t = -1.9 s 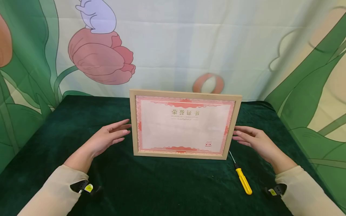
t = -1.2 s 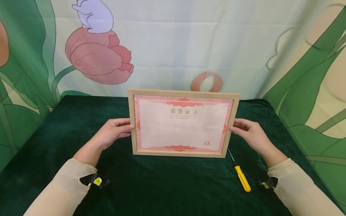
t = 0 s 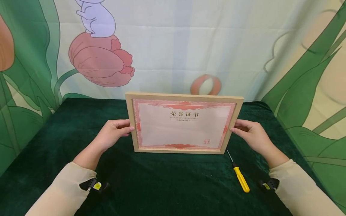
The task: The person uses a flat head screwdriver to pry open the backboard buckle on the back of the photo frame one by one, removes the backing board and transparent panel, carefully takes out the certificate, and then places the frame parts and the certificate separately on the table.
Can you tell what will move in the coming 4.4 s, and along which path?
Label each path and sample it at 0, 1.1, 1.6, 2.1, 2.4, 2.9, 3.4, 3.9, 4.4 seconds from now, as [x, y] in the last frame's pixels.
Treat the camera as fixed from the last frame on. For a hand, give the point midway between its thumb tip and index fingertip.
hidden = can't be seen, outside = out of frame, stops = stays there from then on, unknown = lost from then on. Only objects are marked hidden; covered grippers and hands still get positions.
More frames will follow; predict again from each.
wooden photo frame: [182, 125] [180, 124] [179, 125] [180, 125] [180, 126] [179, 128] [180, 129] [180, 132] [182, 136]
left hand: [139, 123] [136, 124] [136, 126] [133, 123] [132, 122] [131, 124] [133, 125] [135, 127] [136, 132]

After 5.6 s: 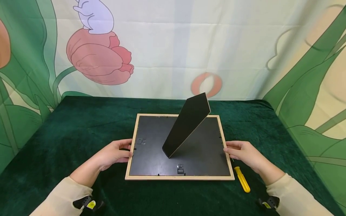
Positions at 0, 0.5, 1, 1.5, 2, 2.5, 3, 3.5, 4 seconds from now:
wooden photo frame: [179, 145] [179, 148] [180, 151] [180, 152] stops
left hand: [138, 143] [139, 146] [140, 148] [141, 150] [140, 151] [140, 151] [139, 152] [139, 149] [139, 153]
right hand: [219, 143] [219, 145] [219, 147] [219, 148] [218, 149] [217, 150] [216, 148] [214, 119] [214, 119]

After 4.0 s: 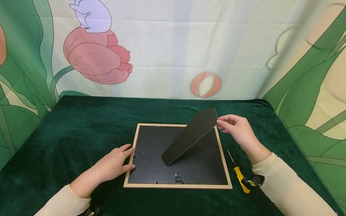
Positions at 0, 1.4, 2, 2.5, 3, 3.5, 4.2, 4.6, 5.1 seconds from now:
yellow-handled flat head screwdriver: [238, 173] [238, 173] [238, 173] [241, 174] [241, 140] [219, 143] [209, 156] [202, 158] [192, 157]
left hand: [138, 154] [140, 163] stops
right hand: [213, 119] [209, 132] [224, 151] [236, 171] [236, 138] [215, 133] [203, 145] [197, 148] [189, 149]

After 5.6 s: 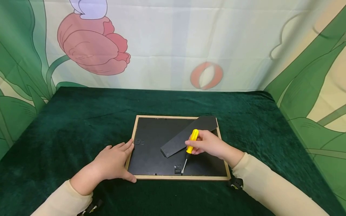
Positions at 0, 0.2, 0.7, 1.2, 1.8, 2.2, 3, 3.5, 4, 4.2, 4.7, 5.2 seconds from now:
yellow-handled flat head screwdriver: [190, 150] [190, 150] [189, 150] [188, 151] [184, 160] [186, 167] [187, 153] [191, 164] [179, 145] [175, 146] [166, 151] [163, 150]
right hand: [187, 142] [187, 142] [185, 143] [184, 144] [180, 156] [180, 166] [183, 149] [187, 159] [177, 139] [173, 139] [166, 142] [163, 143]

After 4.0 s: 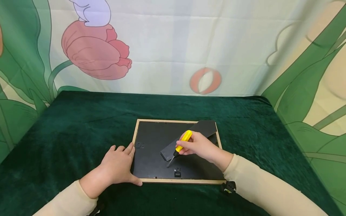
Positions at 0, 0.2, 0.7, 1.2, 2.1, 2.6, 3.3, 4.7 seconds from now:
yellow-handled flat head screwdriver: [180, 148] [175, 149] [167, 153] [163, 153] [158, 157] [156, 164] [163, 158] [177, 153]
right hand: [177, 142] [173, 142] [166, 145] [163, 146] [157, 154] [155, 165] [160, 156] [179, 148]

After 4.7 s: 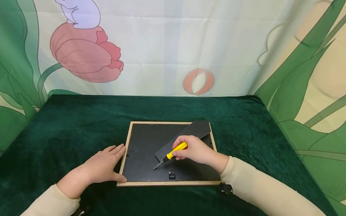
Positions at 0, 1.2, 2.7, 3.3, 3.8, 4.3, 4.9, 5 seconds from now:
yellow-handled flat head screwdriver: [171, 155] [150, 153] [140, 148] [135, 144] [133, 144] [137, 146] [133, 147] [138, 147]
right hand: [173, 150] [156, 151] [141, 147] [134, 145] [133, 145] [137, 145] [132, 148] [138, 147]

